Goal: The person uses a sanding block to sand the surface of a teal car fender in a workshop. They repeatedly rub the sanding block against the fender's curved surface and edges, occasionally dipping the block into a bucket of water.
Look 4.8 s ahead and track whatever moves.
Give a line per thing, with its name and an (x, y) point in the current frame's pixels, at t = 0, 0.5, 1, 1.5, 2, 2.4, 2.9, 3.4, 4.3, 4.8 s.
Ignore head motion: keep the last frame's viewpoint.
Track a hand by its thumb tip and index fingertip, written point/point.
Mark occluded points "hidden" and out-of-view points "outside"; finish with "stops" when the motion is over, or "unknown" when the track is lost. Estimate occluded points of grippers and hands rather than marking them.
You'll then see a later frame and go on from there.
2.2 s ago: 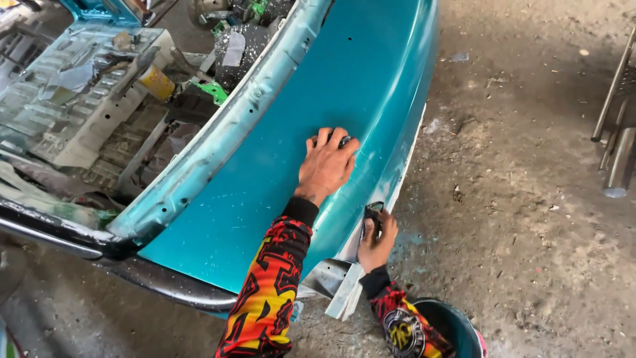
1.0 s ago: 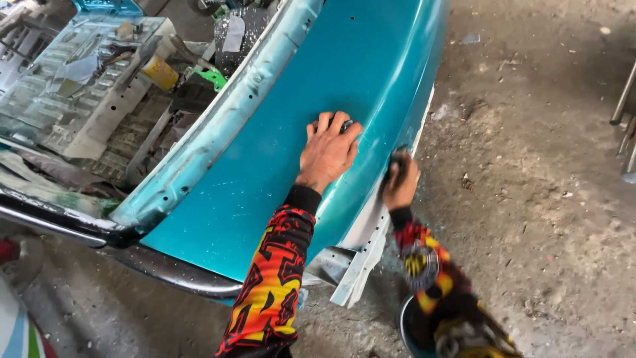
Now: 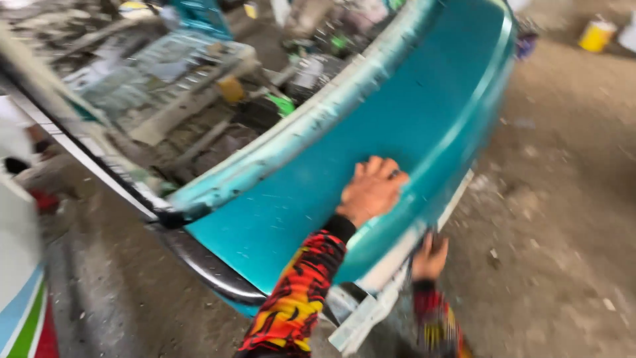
black sanding block: (430, 243) (429, 246) (403, 268) (435, 225) (400, 258) (405, 255) (437, 225) (445, 202) (429, 223) (405, 248)
left hand: (395, 193)/(402, 185) (403, 188)/(402, 185) (404, 188)/(402, 186) (402, 189)/(399, 187) (404, 190)/(405, 182) (411, 190)/(406, 183) (400, 179)/(396, 167) (402, 179)/(399, 170) (403, 183)/(403, 173) (403, 178)/(400, 172)
right hand: (430, 234)/(441, 232) (425, 246)/(429, 244) (408, 257)/(416, 253) (427, 225)/(440, 223) (407, 251)/(416, 242) (402, 242)/(421, 238) (430, 211)/(438, 208) (442, 203)/(446, 206) (427, 220)/(436, 218) (415, 238)/(434, 240)

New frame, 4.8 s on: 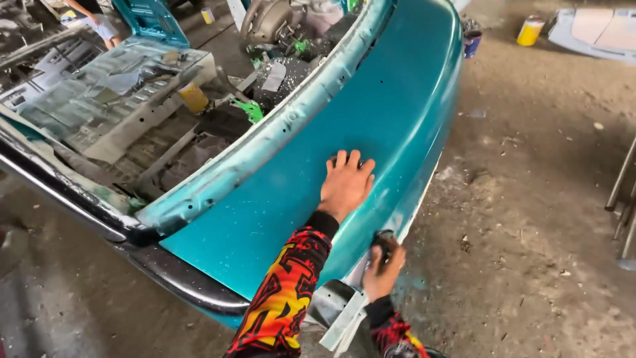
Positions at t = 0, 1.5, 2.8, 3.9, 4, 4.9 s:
black sanding block: (383, 249) (403, 219) (390, 245) (390, 249) (383, 251) (400, 238)
small dark and yellow sponge: hidden hidden hidden (359, 175) (359, 174) (375, 191)
left hand: (373, 180)/(370, 175) (407, 185)/(400, 202) (377, 192)/(373, 174) (376, 195)/(369, 181) (376, 194)/(369, 181) (371, 186)/(370, 180)
right hand: (391, 238)/(409, 237) (401, 222)/(408, 219) (387, 241)/(398, 235) (389, 240)/(401, 231) (387, 246)/(397, 232) (395, 237)/(410, 235)

